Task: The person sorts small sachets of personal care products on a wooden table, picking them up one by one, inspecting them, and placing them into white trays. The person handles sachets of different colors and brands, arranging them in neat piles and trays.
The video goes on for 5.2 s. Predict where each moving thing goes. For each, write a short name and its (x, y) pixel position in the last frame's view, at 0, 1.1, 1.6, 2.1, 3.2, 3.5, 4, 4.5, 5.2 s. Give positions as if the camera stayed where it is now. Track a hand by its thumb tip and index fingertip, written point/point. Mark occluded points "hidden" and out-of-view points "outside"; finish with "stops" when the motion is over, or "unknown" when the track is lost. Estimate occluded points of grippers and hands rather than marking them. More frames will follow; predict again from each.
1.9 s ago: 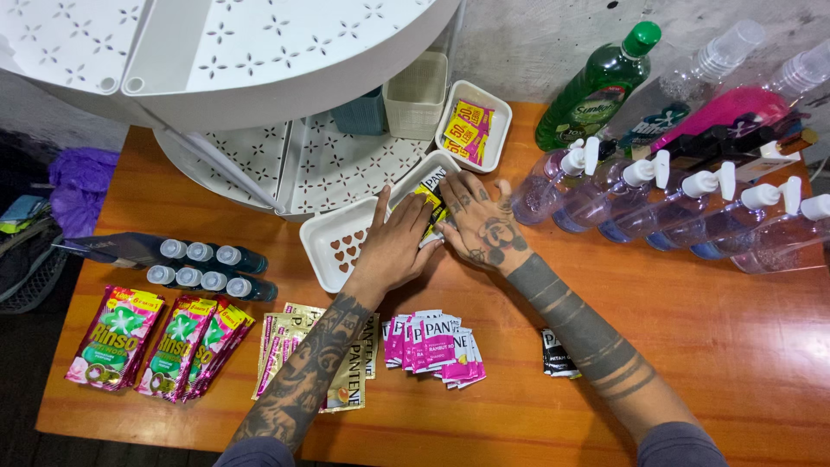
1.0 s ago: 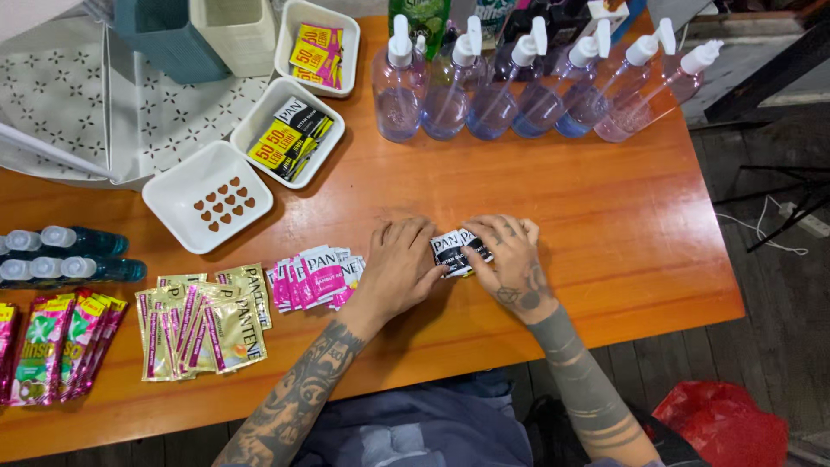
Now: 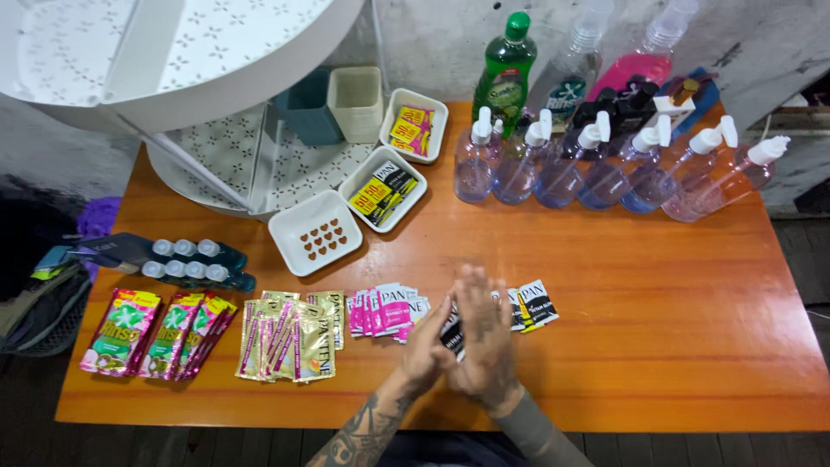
black and white Pantene sachet: (453, 332) hidden (419, 312) hidden (349, 305) (368, 307) (395, 213) (353, 198) (349, 199)
left hand: (445, 308)/(470, 276) (361, 295)/(399, 274) (400, 311)/(401, 286) (360, 299)/(399, 262) (326, 286)/(359, 259) (333, 300)/(369, 272) (335, 267)/(340, 245) (339, 272)/(334, 253) (349, 276)/(344, 255)
right hand: (433, 345)/(453, 284) (352, 385)/(369, 299) (419, 318)/(421, 293) (353, 380)/(376, 295) (341, 390)/(354, 320) (382, 341)/(385, 308) (403, 210)/(401, 199) (363, 198)/(360, 184) (378, 211)/(356, 195)

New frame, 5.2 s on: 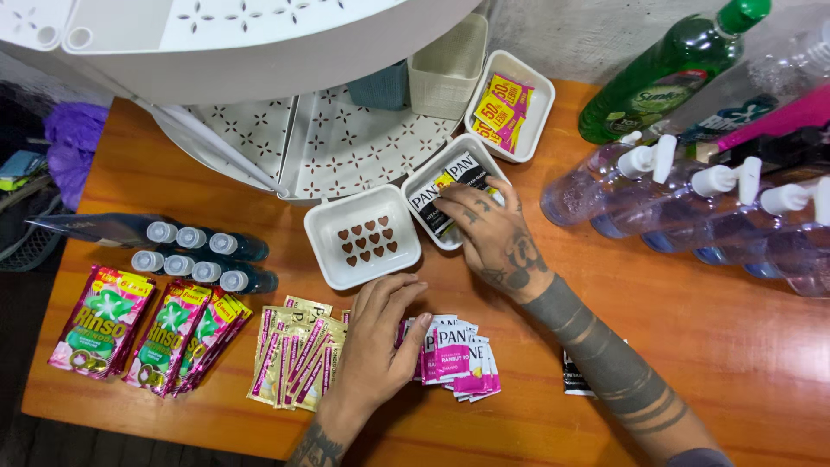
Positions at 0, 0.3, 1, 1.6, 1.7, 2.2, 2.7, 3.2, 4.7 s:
black and white Pantene sachet: (575, 376) (575, 376) (579, 349) (523, 397) (506, 390) (470, 367) (411, 330) (413, 297) (424, 305)
left hand: (425, 320)/(418, 288) (492, 370)/(493, 334) (577, 369)/(572, 335) (535, 393)/(551, 348) (512, 382)/(533, 338) (414, 346)/(466, 289) (360, 321)/(374, 223) (351, 271)/(376, 201) (403, 268)/(444, 223)
right hand: (462, 229)/(440, 205) (559, 278)/(550, 251) (591, 390)/(613, 360) (549, 411)/(553, 402) (540, 408)/(546, 396) outside/(445, 346) (424, 377)/(415, 312) (433, 292)/(438, 266) (438, 313)/(474, 263)

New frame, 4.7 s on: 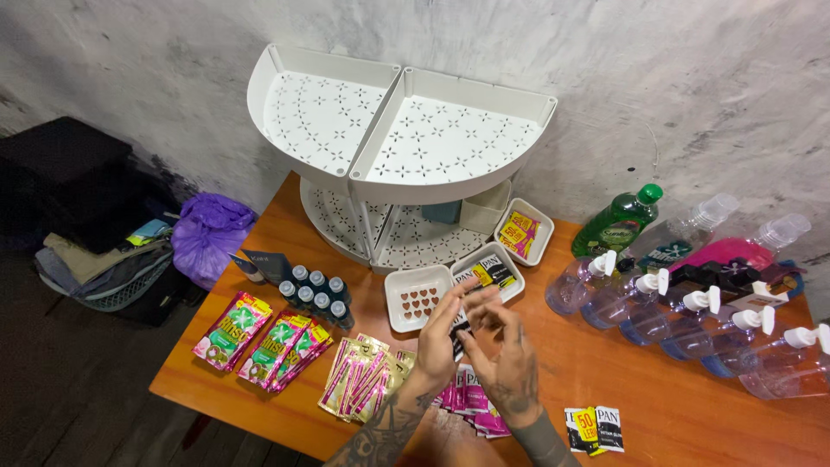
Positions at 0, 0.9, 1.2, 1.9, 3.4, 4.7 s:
black and white Pantene sachet: (459, 332) (438, 317) (441, 336) (457, 329) (511, 338) (475, 276)
left hand: (453, 298)/(477, 277) (439, 291)/(450, 280) (446, 299)/(457, 285) (469, 308)/(475, 291) (495, 332)/(491, 326) (473, 322)/(466, 292)
right hand: (469, 334)/(494, 305) (449, 362)/(444, 337) (532, 306)/(533, 300) (495, 298)/(498, 293) (518, 347)/(514, 342) (477, 298)/(474, 284)

